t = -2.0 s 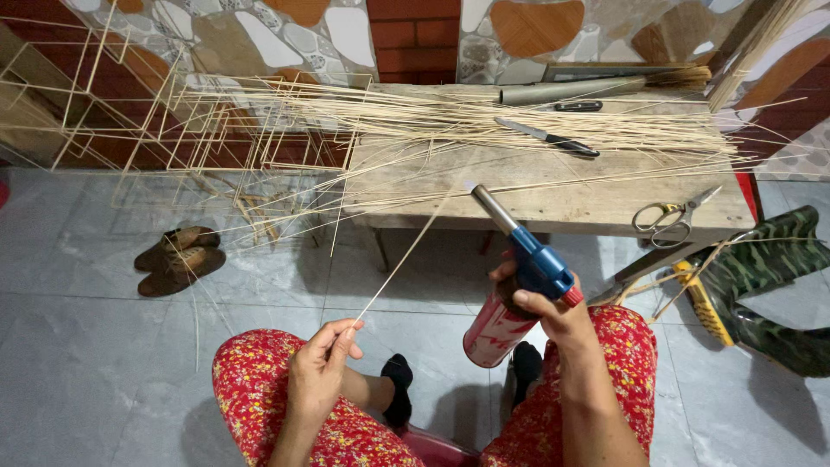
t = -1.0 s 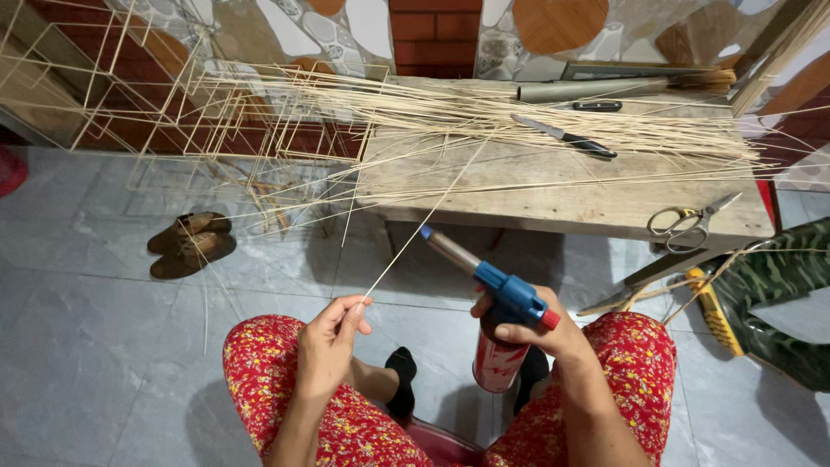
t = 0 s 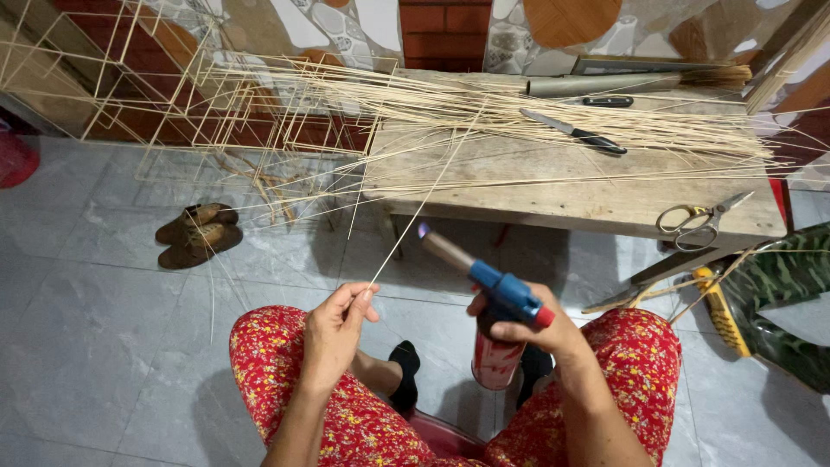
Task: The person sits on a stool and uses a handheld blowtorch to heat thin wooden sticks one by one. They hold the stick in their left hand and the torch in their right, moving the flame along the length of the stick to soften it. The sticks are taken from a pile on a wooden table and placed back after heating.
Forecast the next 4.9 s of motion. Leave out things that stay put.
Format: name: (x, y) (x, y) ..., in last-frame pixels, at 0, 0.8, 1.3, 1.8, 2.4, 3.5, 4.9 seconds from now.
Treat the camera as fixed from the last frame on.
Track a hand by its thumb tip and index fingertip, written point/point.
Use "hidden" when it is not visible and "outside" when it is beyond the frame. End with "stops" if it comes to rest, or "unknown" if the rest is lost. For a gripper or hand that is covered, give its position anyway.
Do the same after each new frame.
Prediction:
blue blowtorch with red gas canister: (503, 309) (509, 287) (498, 284) (503, 278) (489, 310) (482, 316) (509, 253)
thin wooden stick: (394, 249) (415, 273) (429, 300) (439, 306) (382, 264) (385, 262) (389, 301)
left hand: (368, 294)/(374, 286) (402, 299)/(410, 293) (423, 312)/(432, 305) (415, 332)/(421, 318) (360, 306)/(366, 296) (365, 304)/(373, 294) (380, 314)/(386, 311)
right hand: (490, 334)/(477, 293) (504, 306)/(497, 253) (492, 302)/(479, 266) (493, 293)/(490, 253) (483, 340)/(467, 305) (480, 349)/(458, 311) (503, 268)/(494, 224)

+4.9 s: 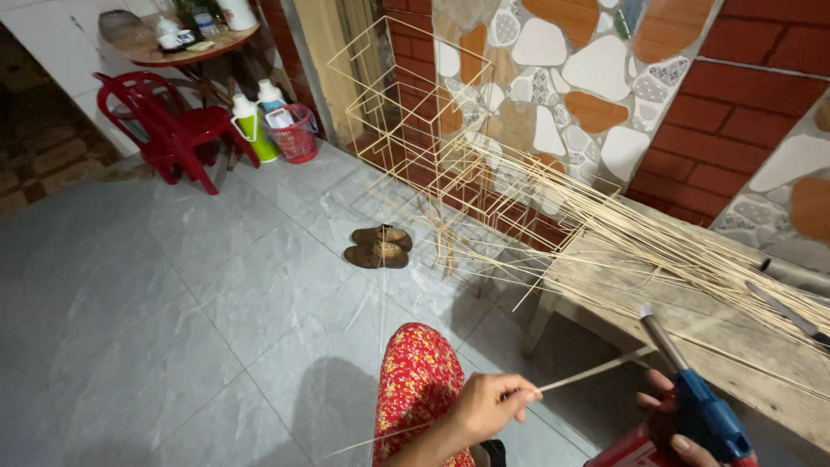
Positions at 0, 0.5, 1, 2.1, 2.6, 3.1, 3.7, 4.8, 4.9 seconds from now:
blue blowtorch with red gas canister: (690, 422) outside outside outside outside (705, 460) (682, 445) outside outside
thin wooden stick: (543, 388) (554, 348) (559, 353) (565, 359) (569, 351) (584, 375) (612, 410) (534, 369) (535, 369)
left hand: (530, 395)/(535, 396) (522, 366)/(530, 361) (525, 372)/(532, 366) (530, 378)/(538, 372) (537, 372)/(542, 366) (549, 391)/(557, 387) (576, 424)/(582, 418) (526, 379)/(531, 372) (527, 378)/(534, 374)
right hand: (677, 433)/(681, 382) outside/(684, 434) outside/(653, 435) outside/(674, 431) outside/(624, 451) outside/(697, 421) (668, 456)/(667, 413) outside/(626, 458) outside/(622, 463)

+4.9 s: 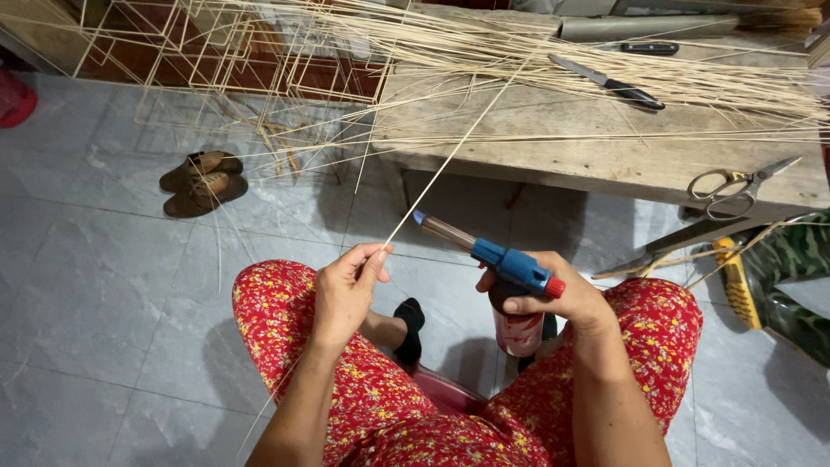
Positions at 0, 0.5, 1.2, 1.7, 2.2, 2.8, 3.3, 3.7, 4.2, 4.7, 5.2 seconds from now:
blue blowtorch with red gas canister: (516, 279) (526, 249) (510, 251) (532, 232) (525, 261) (521, 272) (517, 280) (518, 277) (535, 245) (531, 234) (543, 223)
thin wooden stick: (388, 241) (390, 245) (440, 268) (444, 270) (407, 250) (399, 243) (399, 243) (400, 243) (421, 248) (443, 270) (422, 264)
left hand: (384, 254)/(390, 245) (385, 259)/(390, 248) (438, 275)/(444, 264) (413, 297)/(418, 289) (402, 259)/(407, 252) (396, 248)/(399, 240) (398, 248)/(399, 240) (398, 248)/(399, 241) (416, 258)/(423, 247) (440, 276)/(445, 265) (396, 291)/(405, 283)
right hand: (506, 311)/(489, 279) (515, 265)/(507, 232) (502, 272)/(489, 230) (519, 245)/(518, 200) (514, 285)/(501, 252) (509, 296)/(498, 263) (504, 304)/(491, 273) (505, 301)/(493, 267) (524, 258)/(521, 214) (522, 246)/(517, 204) (529, 239)/(527, 194)

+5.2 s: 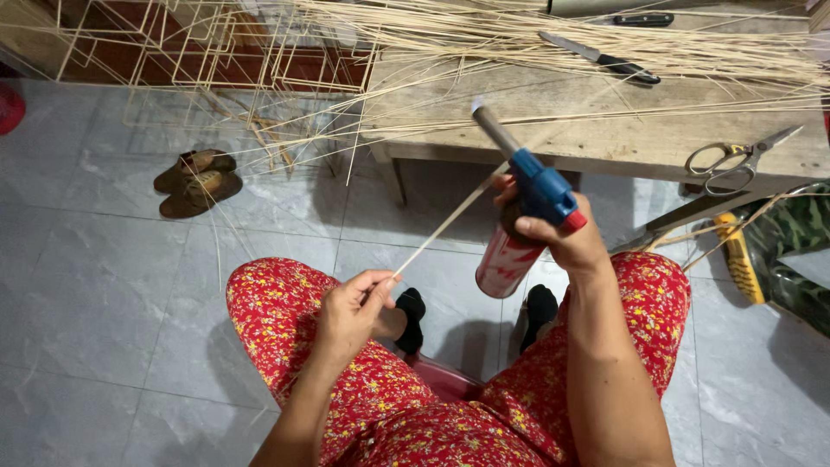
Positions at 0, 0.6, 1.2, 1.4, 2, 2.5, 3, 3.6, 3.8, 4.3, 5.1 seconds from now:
blue blowtorch with red gas canister: (532, 210) (514, 274) (527, 251) (531, 246) (534, 228) (542, 219) (518, 265) (524, 256) (532, 248) (502, 280) (488, 245)
thin wooden stick: (414, 257) (385, 248) (387, 250) (398, 257) (447, 269) (426, 248) (390, 246) (389, 246) (391, 246) (393, 245) (424, 265)
left hand: (389, 285)/(397, 276) (383, 255)/(388, 246) (385, 259)/(390, 248) (394, 268)/(400, 258) (425, 289)/(430, 279) (391, 283)/(398, 275) (387, 251)/(391, 244) (386, 252)/(388, 243) (387, 252)/(389, 245) (392, 249)/(395, 241) (431, 262)/(432, 256)
right hand: (518, 227)/(515, 182) (502, 303)/(487, 274) (513, 268)/(506, 237) (519, 269)/(509, 220) (520, 251)/(521, 197) (525, 239)/(523, 184) (507, 292)/(494, 257) (510, 275)/(502, 248) (517, 262)/(512, 236) (491, 307)/(478, 277) (473, 266)/(464, 218)

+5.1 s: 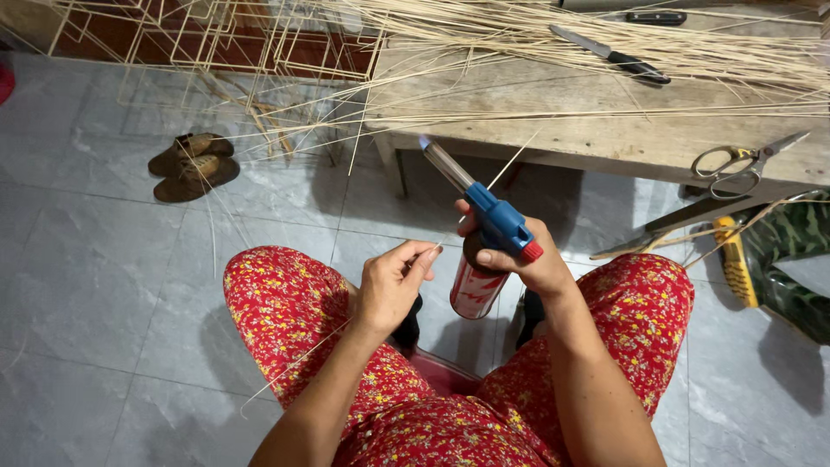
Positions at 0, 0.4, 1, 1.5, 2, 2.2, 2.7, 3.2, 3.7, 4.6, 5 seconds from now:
blue blowtorch with red gas canister: (493, 237) (510, 223) (519, 237) (497, 278) (524, 240) (511, 233) (525, 207) (511, 242) (505, 261) (483, 245) (498, 230)
thin wooden stick: (427, 256) (421, 271) (385, 245) (382, 232) (398, 238) (419, 255) (415, 274) (383, 243) (381, 239) (437, 254) (410, 270)
left hand: (434, 253)/(435, 247) (418, 284)/(424, 268) (381, 246)/(386, 230) (382, 232)/(378, 223) (395, 241)/(393, 232) (417, 257)/(415, 246) (409, 283)/(417, 272) (382, 251)/(384, 241) (380, 246)/(382, 237) (435, 262)/(439, 257) (401, 283)/(407, 279)
right hand: (477, 259)/(469, 209) (493, 237)/(493, 196) (511, 252)/(500, 213) (484, 301)/(471, 269) (518, 253)/(508, 209) (505, 244)/(495, 196) (512, 215)/(510, 180) (499, 261)/(486, 225) (493, 284)/(481, 259) (470, 264)/(458, 233) (484, 242)/(476, 211)

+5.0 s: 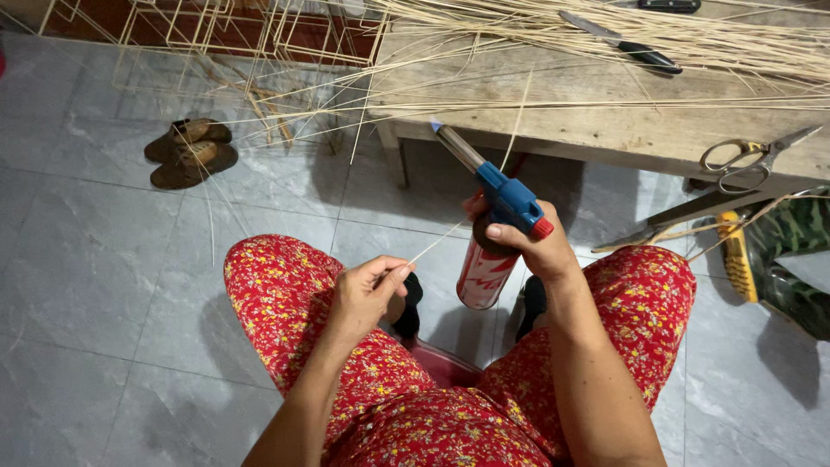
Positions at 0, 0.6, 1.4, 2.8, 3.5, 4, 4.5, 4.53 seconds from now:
blue blowtorch with red gas canister: (503, 221) (514, 235) (504, 242) (480, 237) (496, 260) (519, 216) (529, 211) (529, 213)
thin wooden stick: (412, 261) (403, 254) (400, 228) (425, 246) (383, 219) (329, 214) (254, 200) (260, 193)
left hand: (404, 273)/(409, 269) (397, 262)/(402, 258) (397, 237)/(402, 231) (425, 253)/(435, 241) (382, 230)/(393, 225) (325, 237)/(335, 223) (256, 231)/(268, 215) (264, 225)/(276, 209)
right hand: (489, 233)/(481, 201) (503, 251)/(489, 207) (486, 266)/(477, 228) (465, 259)/(454, 222) (486, 285)/(470, 252) (506, 222)/(506, 191) (520, 216)/(519, 177) (518, 218)/(517, 178)

